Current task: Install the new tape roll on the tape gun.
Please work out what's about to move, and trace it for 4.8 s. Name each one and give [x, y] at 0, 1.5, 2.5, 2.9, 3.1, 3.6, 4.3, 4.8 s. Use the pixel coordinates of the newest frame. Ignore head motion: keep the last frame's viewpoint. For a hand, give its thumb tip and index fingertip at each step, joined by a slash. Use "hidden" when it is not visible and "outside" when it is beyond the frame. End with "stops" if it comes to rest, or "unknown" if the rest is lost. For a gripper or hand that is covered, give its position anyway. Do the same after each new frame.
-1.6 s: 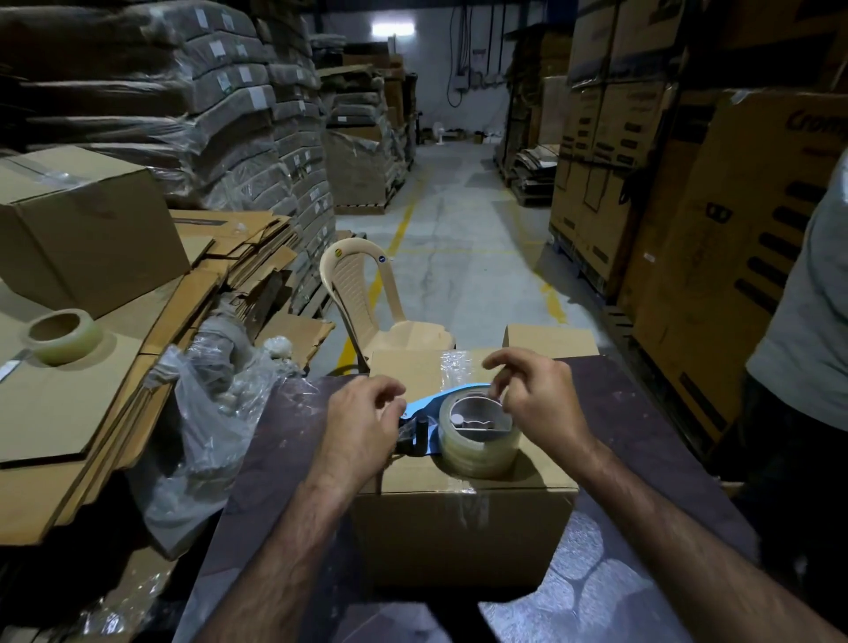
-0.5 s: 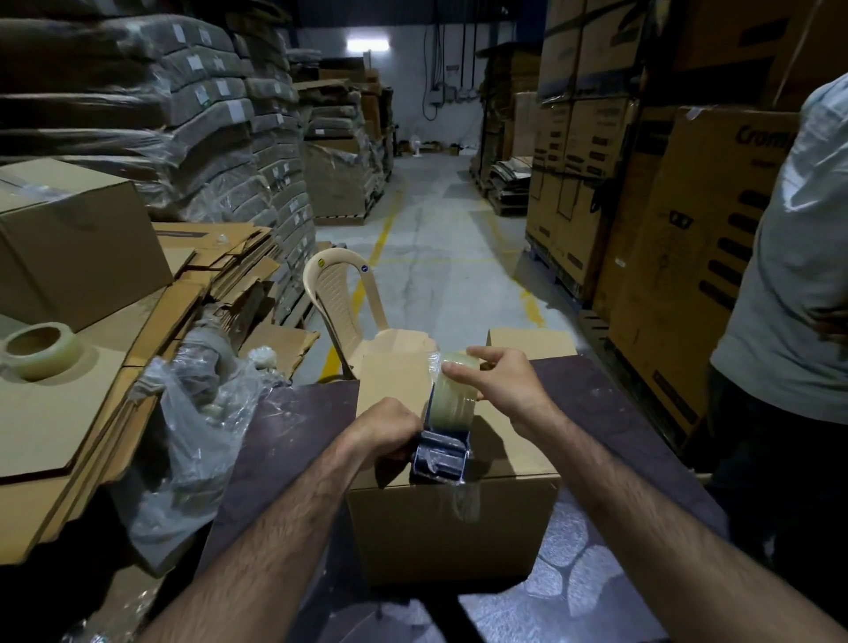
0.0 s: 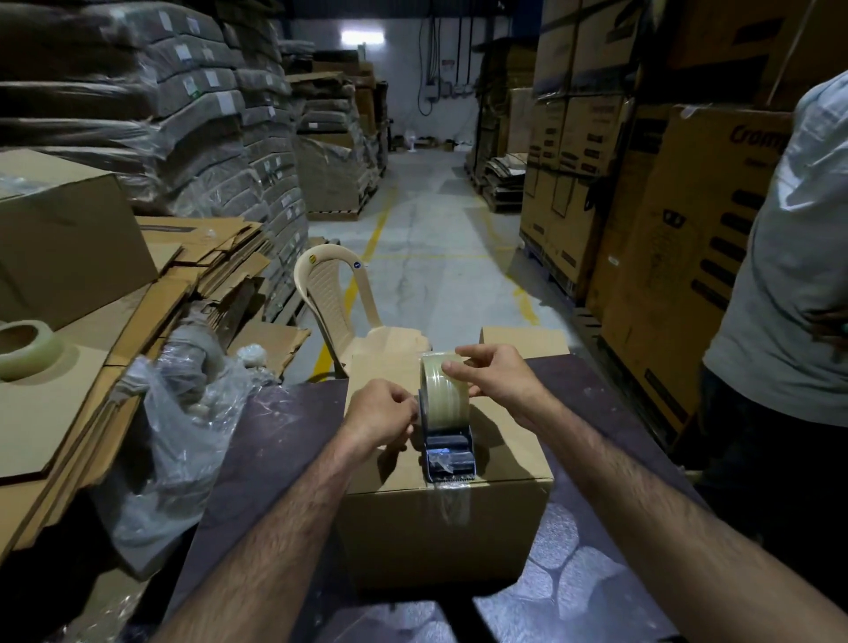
blue tape gun with clear tape roll: [447, 416] [442, 428] [430, 432] [445, 435] [448, 440] [450, 439] [433, 424] [436, 427]
left hand: [413, 398]/[421, 407] [466, 359]/[444, 372] [448, 369]/[454, 353] [479, 362]/[430, 351] [476, 398]/[439, 351] [473, 395]/[444, 354] [451, 363]/[445, 385] [462, 348]/[435, 380]
right hand: [443, 364]/[457, 352] [439, 492]/[433, 525] [428, 533]/[426, 571] [446, 542]/[440, 562] [440, 557]/[458, 550] [427, 490]/[431, 529] [427, 535]/[425, 565] [448, 546]/[442, 560]

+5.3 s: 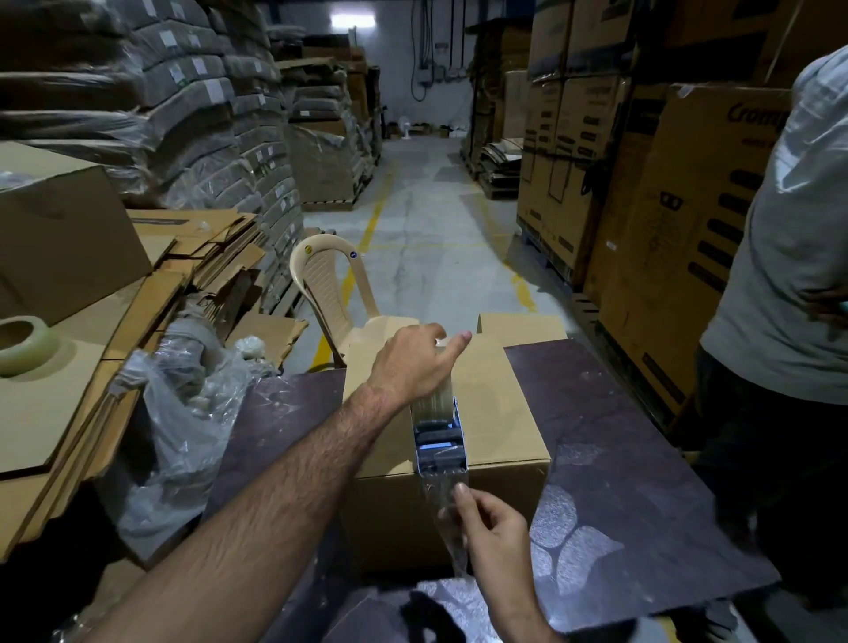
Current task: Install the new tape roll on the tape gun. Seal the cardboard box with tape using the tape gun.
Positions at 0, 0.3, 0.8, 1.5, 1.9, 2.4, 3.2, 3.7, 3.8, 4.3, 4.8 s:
blue tape gun with clear tape roll: [436, 411] [445, 428] [446, 431] [444, 424] [435, 409] stops
scrap of clear tape: hidden hidden hidden [432, 546] [418, 536] [396, 559] [338, 541] [301, 530] [296, 527] [296, 537] [282, 522]
left hand: [466, 330]/[441, 336] [484, 383]/[437, 339] [478, 376]/[438, 345] [478, 375]/[439, 348] [444, 365]/[423, 337] [411, 589]/[390, 593] [329, 515]/[340, 528] [281, 505]/[288, 510] [278, 498]/[283, 501] [288, 527]/[293, 525] [274, 511]/[261, 493]
right hand: [450, 490]/[439, 502] [443, 488]/[435, 498] [440, 493]/[427, 509] [420, 541]/[423, 575] [413, 539]/[438, 561] [377, 524]/[392, 547] [328, 522]/[334, 547] [327, 510]/[316, 522] [294, 549]/[305, 516] [301, 523]/[298, 519] [292, 516]/[273, 522]

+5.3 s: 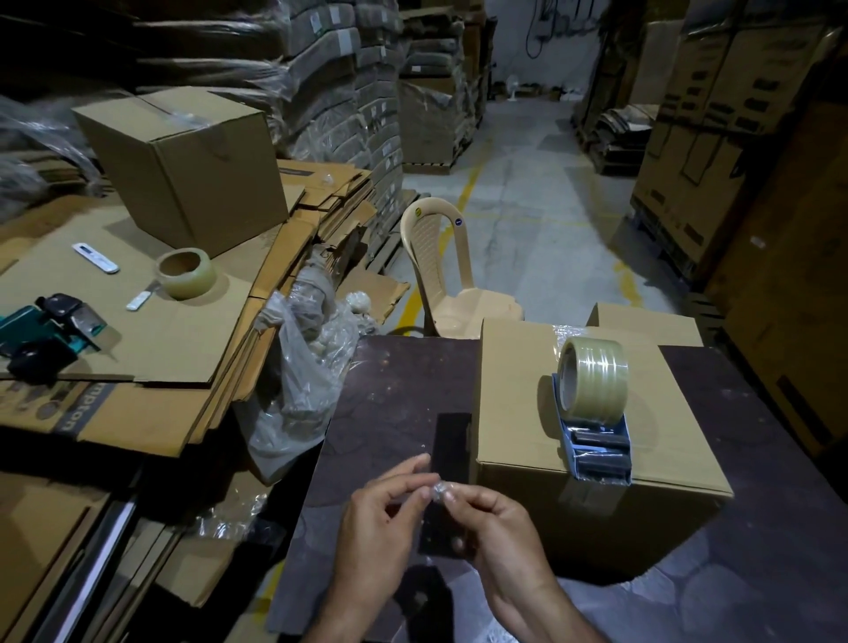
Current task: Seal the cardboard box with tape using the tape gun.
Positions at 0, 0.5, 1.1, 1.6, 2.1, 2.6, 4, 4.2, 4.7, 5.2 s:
left hand: [429, 492]/[444, 476] [422, 501]/[425, 488] [340, 479]/[356, 474] [306, 476]/[330, 488] [284, 419]/[274, 441] [569, 495]/[572, 483] [598, 462]/[588, 474] [599, 461]/[590, 473] [566, 456]/[571, 460] [652, 360]/[582, 320]
right hand: [438, 499]/[428, 494] [427, 503]/[431, 494] [449, 511]/[440, 517] [476, 536]/[466, 545] [583, 548]/[576, 557] [612, 510]/[612, 499] [621, 497]/[631, 461] [620, 485]/[643, 445] [612, 471]/[621, 467] [631, 475]/[617, 446]

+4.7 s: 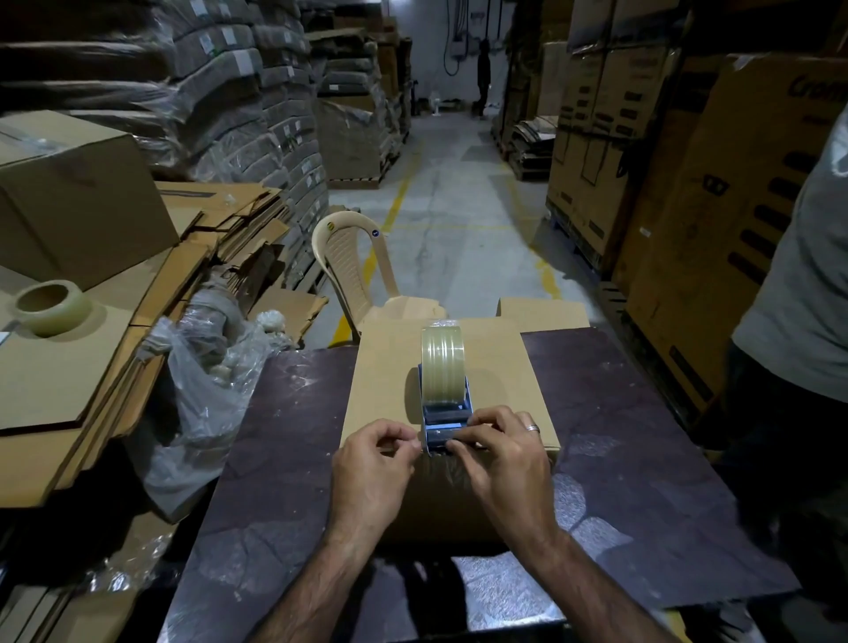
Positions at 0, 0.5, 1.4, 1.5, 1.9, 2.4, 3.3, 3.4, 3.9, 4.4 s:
blue tape gun with clear tape roll: [444, 388] [448, 389] [443, 391] [442, 388] [451, 405] [444, 389] stops
left hand: [415, 437]/[416, 439] [478, 339]/[428, 311] [463, 323]/[438, 331] [470, 312]/[433, 310] [476, 341]/[442, 316] [465, 321]/[441, 343] [405, 513]/[429, 479] [418, 520]/[434, 484] [441, 502]/[438, 498] [438, 503]/[437, 503]
right hand: [453, 443]/[459, 438] [473, 444]/[456, 420] [457, 464]/[452, 475] [451, 466]/[449, 476] [454, 459]/[450, 473] [454, 498]/[458, 514] [466, 516]/[457, 506] [466, 516]/[458, 507] [469, 521]/[456, 502] [484, 510]/[480, 467]

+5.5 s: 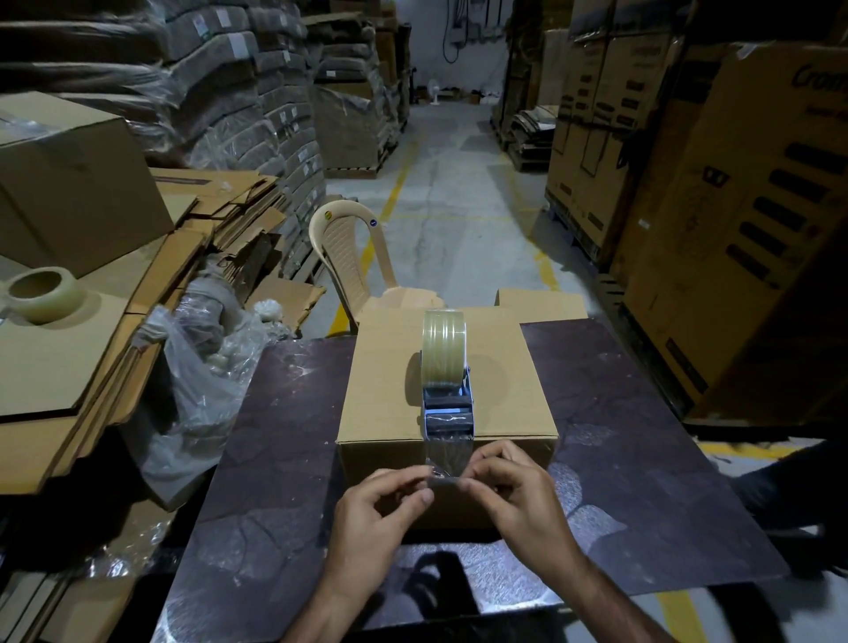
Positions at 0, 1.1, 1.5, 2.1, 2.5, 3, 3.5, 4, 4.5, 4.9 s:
left hand: [429, 496]/[433, 469] [439, 466]/[417, 463] [437, 468]/[413, 466] [441, 467]/[421, 461] [441, 466]/[417, 458] [442, 466]/[419, 459] [441, 459]/[417, 457] [442, 456]/[418, 452] [438, 462]/[423, 461] [435, 471]/[446, 473]
right hand: [459, 481]/[462, 489] [454, 469]/[465, 488] [455, 473]/[461, 483] [463, 474]/[470, 467] [462, 460]/[486, 454] [456, 462]/[489, 451] [454, 463]/[486, 456] [455, 459]/[484, 454] [460, 458]/[484, 451] [462, 469]/[487, 454]

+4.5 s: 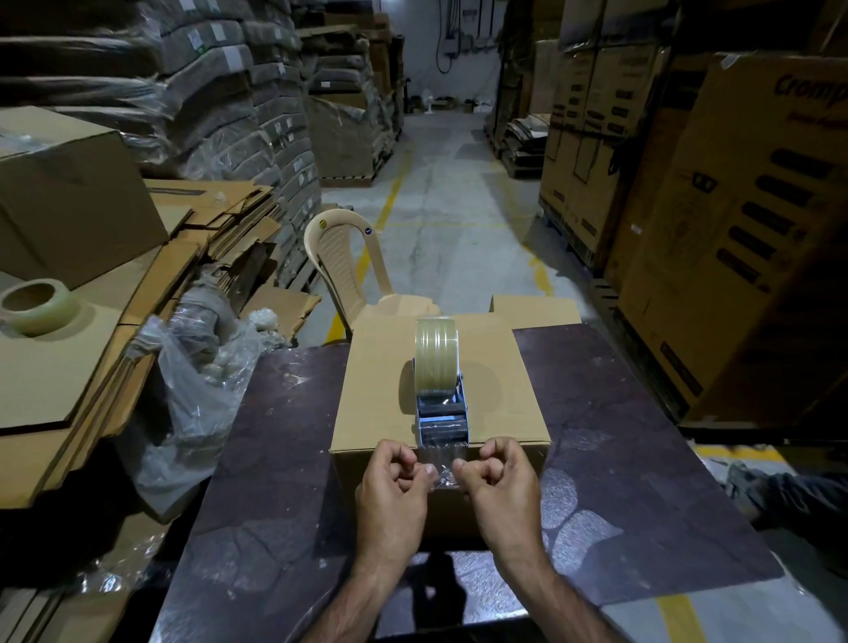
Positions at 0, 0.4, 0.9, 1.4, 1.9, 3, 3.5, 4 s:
blue tape gun with clear tape roll: [440, 381] [440, 381] [440, 381] [440, 381] [440, 381] [439, 382] [463, 380] [602, 409]
left hand: [432, 469]/[416, 469] [428, 478]/[439, 481] [433, 483]/[440, 471] [438, 482]/[439, 470] [439, 483]/[441, 471] [423, 361]/[421, 349] [445, 358]/[453, 352] [589, 365]/[588, 387]
right hand: [454, 465]/[477, 457] [456, 476]/[480, 460] [458, 480]/[483, 466] [455, 475]/[476, 458] [463, 465]/[479, 456] [448, 368]/[447, 342] [471, 371]/[465, 347] [604, 412]/[599, 390]

